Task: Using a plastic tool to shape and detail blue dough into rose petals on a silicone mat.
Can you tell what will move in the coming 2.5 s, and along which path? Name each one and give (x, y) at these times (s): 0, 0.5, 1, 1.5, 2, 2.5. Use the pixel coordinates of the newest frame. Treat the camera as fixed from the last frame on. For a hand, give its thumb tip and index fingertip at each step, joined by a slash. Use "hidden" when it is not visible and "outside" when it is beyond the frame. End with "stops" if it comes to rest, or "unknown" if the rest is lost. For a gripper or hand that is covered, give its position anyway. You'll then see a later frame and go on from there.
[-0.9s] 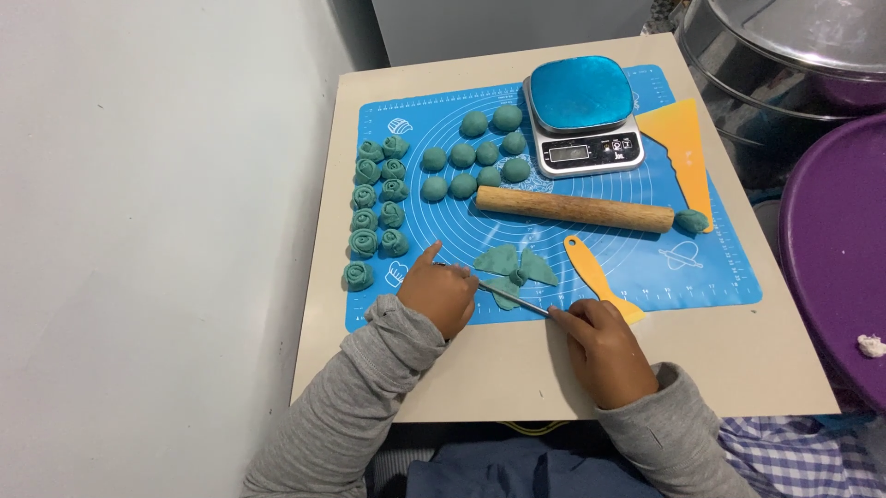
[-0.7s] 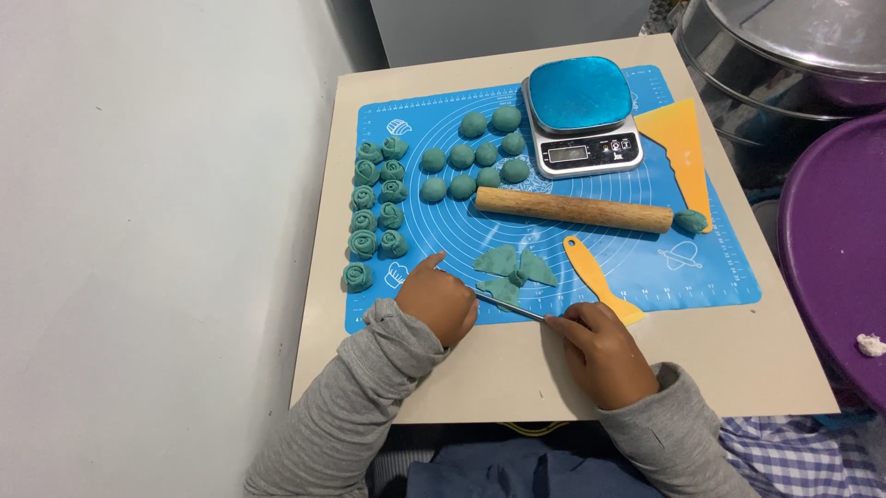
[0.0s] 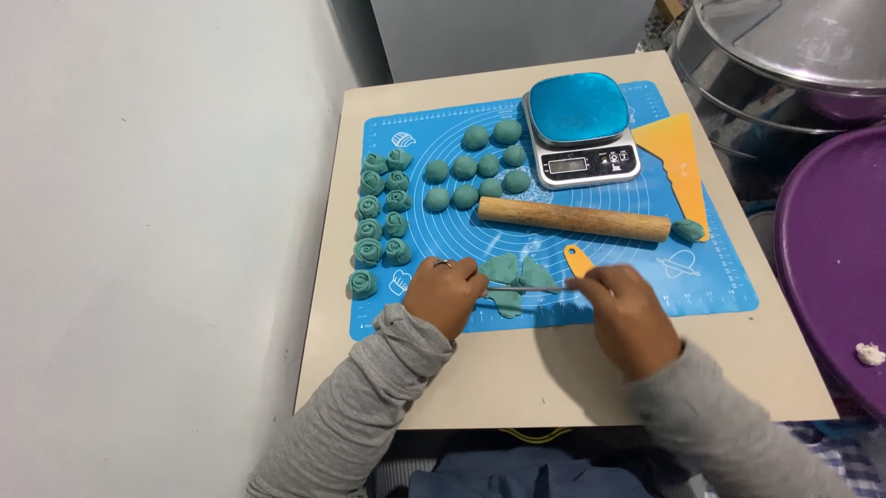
thin gray shaping rod: (525, 289) (508, 273) (509, 271) (512, 274) (509, 267) (509, 265)
left hand: (473, 287)/(479, 284) (456, 285)/(467, 285) (495, 302)/(478, 271) (524, 309)/(481, 282) (523, 297)/(476, 267) (530, 301)/(477, 263)
right hand: (591, 287)/(572, 282) (554, 264)/(538, 263) (562, 282)/(537, 267) (563, 283)/(538, 267) (534, 278)/(531, 255) (532, 288)/(528, 250)

